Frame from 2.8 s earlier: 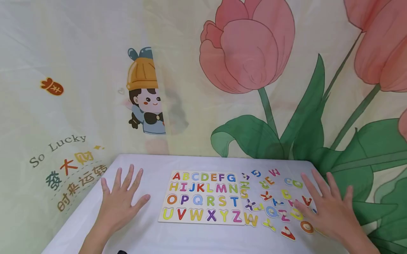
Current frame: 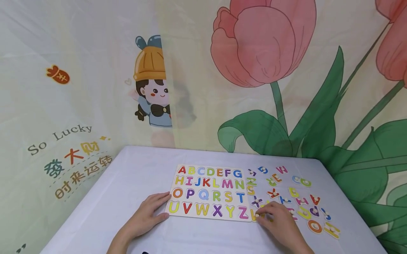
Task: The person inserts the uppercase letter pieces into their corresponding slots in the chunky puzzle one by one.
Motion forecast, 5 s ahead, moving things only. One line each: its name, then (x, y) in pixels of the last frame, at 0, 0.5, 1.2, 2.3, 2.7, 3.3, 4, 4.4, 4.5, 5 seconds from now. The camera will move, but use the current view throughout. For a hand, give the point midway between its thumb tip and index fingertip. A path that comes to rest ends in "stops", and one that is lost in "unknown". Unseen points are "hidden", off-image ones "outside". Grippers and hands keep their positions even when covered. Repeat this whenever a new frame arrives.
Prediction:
yellow letter W piece: (256, 215) (256, 215) (225, 210) (199, 209) stops
right hand: (255, 218) (256, 218) (223, 212) (197, 210) (197, 210) (203, 206) (246, 196) (256, 198) (256, 200) (254, 203)

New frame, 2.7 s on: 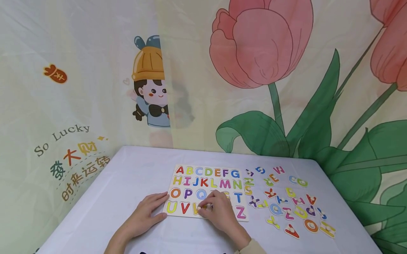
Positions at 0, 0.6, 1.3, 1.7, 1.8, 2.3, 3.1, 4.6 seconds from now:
right hand: (195, 210) (201, 206) (244, 196) (254, 198) (253, 200) (252, 203) (251, 202) (247, 198)

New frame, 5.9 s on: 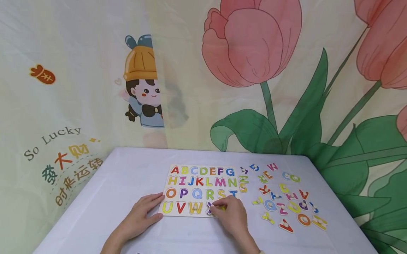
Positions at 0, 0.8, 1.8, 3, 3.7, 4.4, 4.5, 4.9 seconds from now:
yellow letter S piece: (243, 189) (243, 189) (243, 188) (243, 187) (224, 193) (221, 195) stops
right hand: (210, 208) (207, 209) (239, 186) (242, 187) (224, 193) (219, 195) stops

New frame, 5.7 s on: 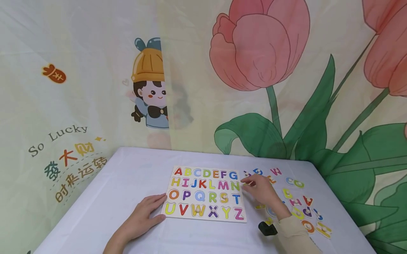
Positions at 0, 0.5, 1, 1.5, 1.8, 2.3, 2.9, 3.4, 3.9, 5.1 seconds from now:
green letter N piece: (247, 183) (247, 183) (247, 183) (246, 185) (246, 187) (246, 187) (246, 187) (246, 187) (244, 186) (234, 185)

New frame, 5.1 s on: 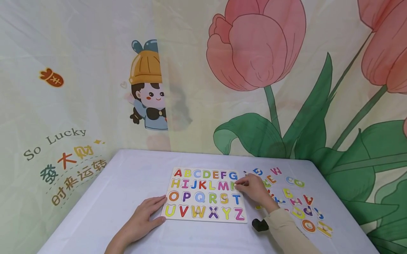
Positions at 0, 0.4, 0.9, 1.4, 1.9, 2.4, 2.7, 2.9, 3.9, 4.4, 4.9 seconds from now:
right hand: (234, 186) (234, 187) (245, 176) (248, 174) (246, 175) (244, 177) (245, 181) (246, 182) (248, 181) (247, 183) (240, 178)

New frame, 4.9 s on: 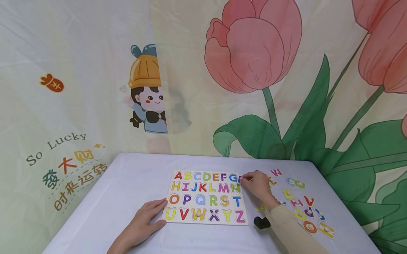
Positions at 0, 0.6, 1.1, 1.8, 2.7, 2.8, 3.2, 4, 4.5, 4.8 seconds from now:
purple letter F piece: (240, 179) (230, 177) (223, 177) stops
right hand: (240, 180) (228, 178) (222, 177) (221, 177) (228, 175) (234, 174) (258, 177) (267, 186) stops

